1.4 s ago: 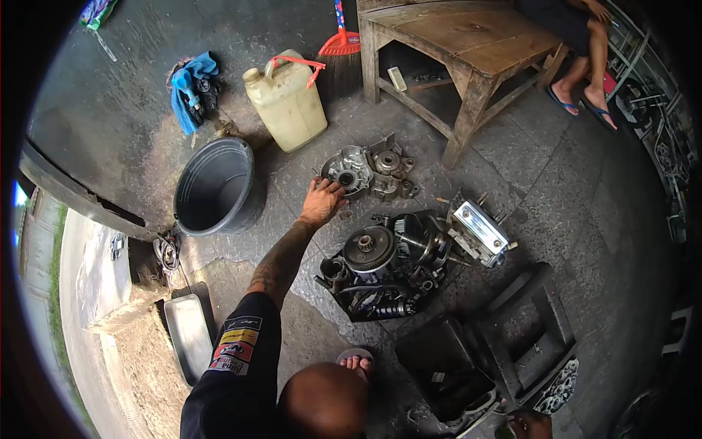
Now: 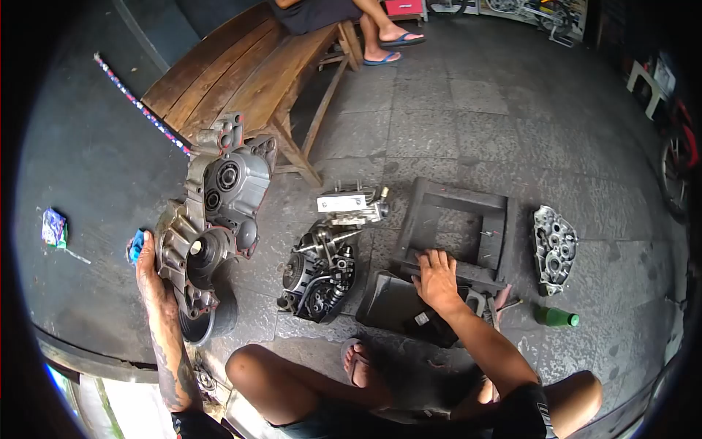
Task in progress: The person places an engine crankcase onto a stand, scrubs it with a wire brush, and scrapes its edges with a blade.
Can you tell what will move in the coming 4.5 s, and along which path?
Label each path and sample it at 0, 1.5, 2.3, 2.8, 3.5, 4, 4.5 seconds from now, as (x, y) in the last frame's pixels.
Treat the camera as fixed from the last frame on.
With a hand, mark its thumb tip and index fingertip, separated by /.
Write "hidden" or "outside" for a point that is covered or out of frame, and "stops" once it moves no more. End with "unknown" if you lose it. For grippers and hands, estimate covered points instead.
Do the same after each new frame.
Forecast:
silver engine crankcase half: (211, 214) (451, 231) (460, 226) stops
left hand: (149, 232)/(153, 232) (405, 236)/(417, 255) (441, 241)/(427, 229) (453, 217)/(454, 206) (454, 222)/(454, 219) (461, 227)/(460, 224) (465, 210)/(463, 209)
right hand: (415, 277)/(419, 257) (480, 206)/(498, 205) (471, 246)/(479, 238) (479, 236)/(483, 236) (514, 246)/(513, 250) (521, 248)/(519, 252) (524, 244)/(522, 247)

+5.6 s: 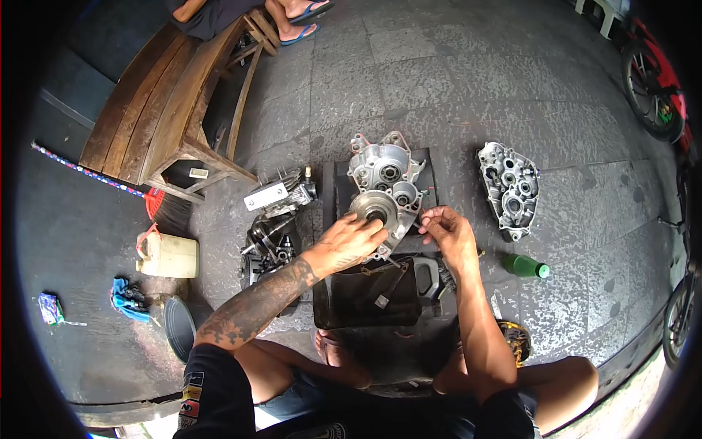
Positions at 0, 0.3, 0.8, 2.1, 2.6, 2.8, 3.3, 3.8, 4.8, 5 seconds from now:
wooden-handled wire brush: hidden hidden hidden (459, 287) (455, 277) (463, 274) (449, 251) (454, 190) (487, 247) (495, 249)
black cut-open jug tray: (374, 293) (374, 293) (374, 293) (374, 293) (374, 293) (374, 293) (374, 293) (374, 293) (378, 295) (360, 302)
left hand: (367, 250)/(381, 235) (368, 252)/(378, 240) (370, 249)/(378, 236) (471, 324)/(479, 314) (373, 240)/(353, 219) (378, 224)/(340, 204) (363, 223)/(346, 209) (366, 214)/(349, 203) (322, 309)/(320, 301) (305, 304)/(305, 296)
right hand: (425, 219)/(425, 217) (425, 220)/(425, 218) (425, 222)/(423, 219) (459, 254)/(457, 254) (461, 302)/(468, 290) (468, 296)/(479, 288) (448, 271)/(458, 271) (436, 208)/(457, 210) (469, 253)/(467, 261) (476, 258)/(476, 263)

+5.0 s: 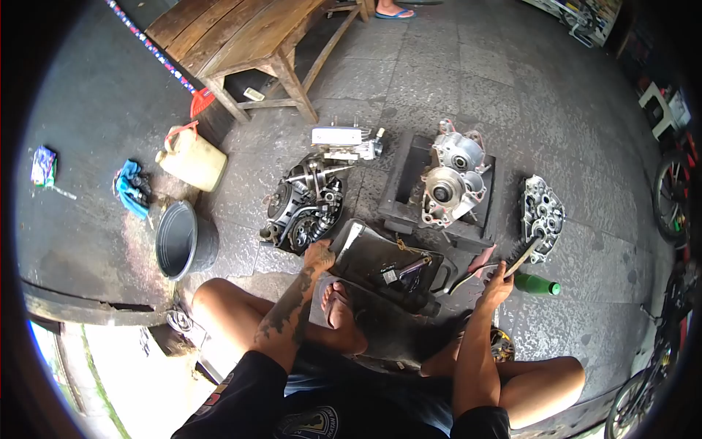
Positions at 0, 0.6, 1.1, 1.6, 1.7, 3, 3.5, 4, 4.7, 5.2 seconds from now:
silver engine crankcase half: (453, 176) (453, 176) (453, 176) (453, 176) (453, 176) (453, 176) (453, 176) (453, 176) (422, 225) (427, 225)
black square wooden stand: (439, 191) (439, 191) (439, 191) (439, 191) (439, 191) (442, 188) hidden hidden (409, 236) (409, 236)
wooden-handled wire brush: (519, 261) (528, 260) (534, 261) (517, 264) (500, 247) (500, 203) (492, 231) (480, 265) (449, 243) (450, 255)
black cut-open jug tray: (388, 267) (287, 203) (217, 263) (238, 309) (238, 310) hidden hidden hidden hidden hidden
left hand: (332, 252)/(333, 244) (230, 202)/(231, 187) (201, 304)/(200, 298) (250, 354)/(249, 354) (262, 361)/(257, 355) (396, 227)/(398, 206) unknown
right hand: (505, 260)/(500, 266) (507, 259)/(505, 263) (515, 265)/(515, 264) (502, 263)/(507, 265) (482, 253)/(487, 255) (486, 212)/(490, 214) unknown

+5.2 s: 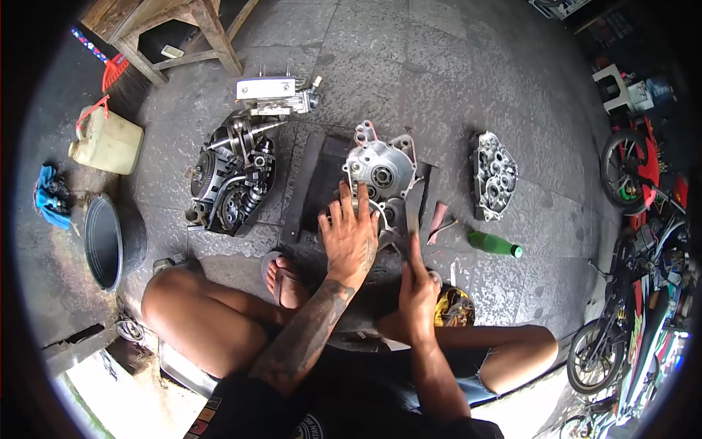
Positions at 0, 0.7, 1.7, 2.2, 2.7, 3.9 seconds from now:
wooden-handled wire brush: (412, 225) (418, 200) (413, 217) (411, 255) (410, 232) (408, 202)
left hand: (374, 214)/(359, 181) (367, 202)/(365, 186) stops
right hand: (407, 260)/(415, 231) (411, 249)/(416, 218) (409, 252)/(418, 222) (415, 271)/(422, 246) (406, 263)/(415, 235) (423, 224)/(416, 196)

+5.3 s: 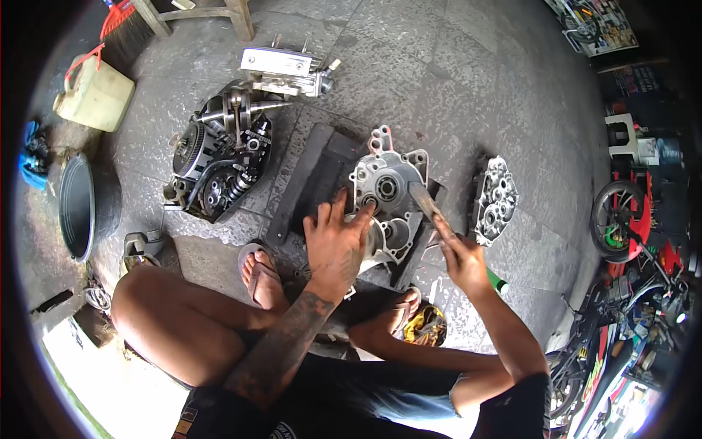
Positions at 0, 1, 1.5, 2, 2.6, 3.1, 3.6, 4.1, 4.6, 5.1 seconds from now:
wooden-handled wire brush: (430, 210) (434, 224) (437, 167) (439, 179) (428, 164) (443, 130) (434, 164) (426, 150) (415, 162) (426, 164)
right hand: (442, 239)/(437, 215) (441, 246)/(437, 226) (438, 205)/(437, 180) (435, 212)/(441, 185) (433, 201)/(440, 174) (441, 168)/(445, 139) (433, 202)/(438, 172) (422, 182)/(427, 156) (415, 197)/(415, 167) (431, 193)/(432, 163)

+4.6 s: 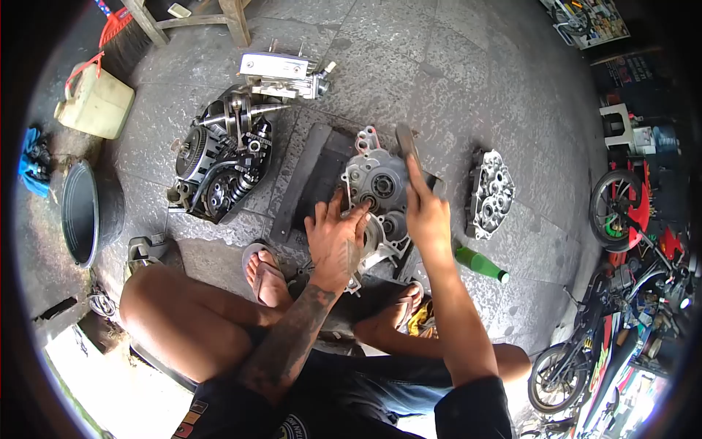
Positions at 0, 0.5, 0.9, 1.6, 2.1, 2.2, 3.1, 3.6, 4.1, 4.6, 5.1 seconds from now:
wooden-handled wire brush: (410, 156) (421, 158) (424, 142) (429, 154) (411, 157) (418, 148) (365, 153) (381, 123) (389, 161) (380, 134) (372, 111)
right hand: (413, 189)/(411, 161) (428, 185)/(428, 156) (426, 177)/(429, 150) (430, 194)/(433, 163) (427, 176)/(425, 148) (425, 169)/(423, 144) (374, 178)/(368, 144) (387, 161)/(383, 127) (390, 188)/(386, 155) (383, 162)/(384, 131) (378, 144)/(377, 116)

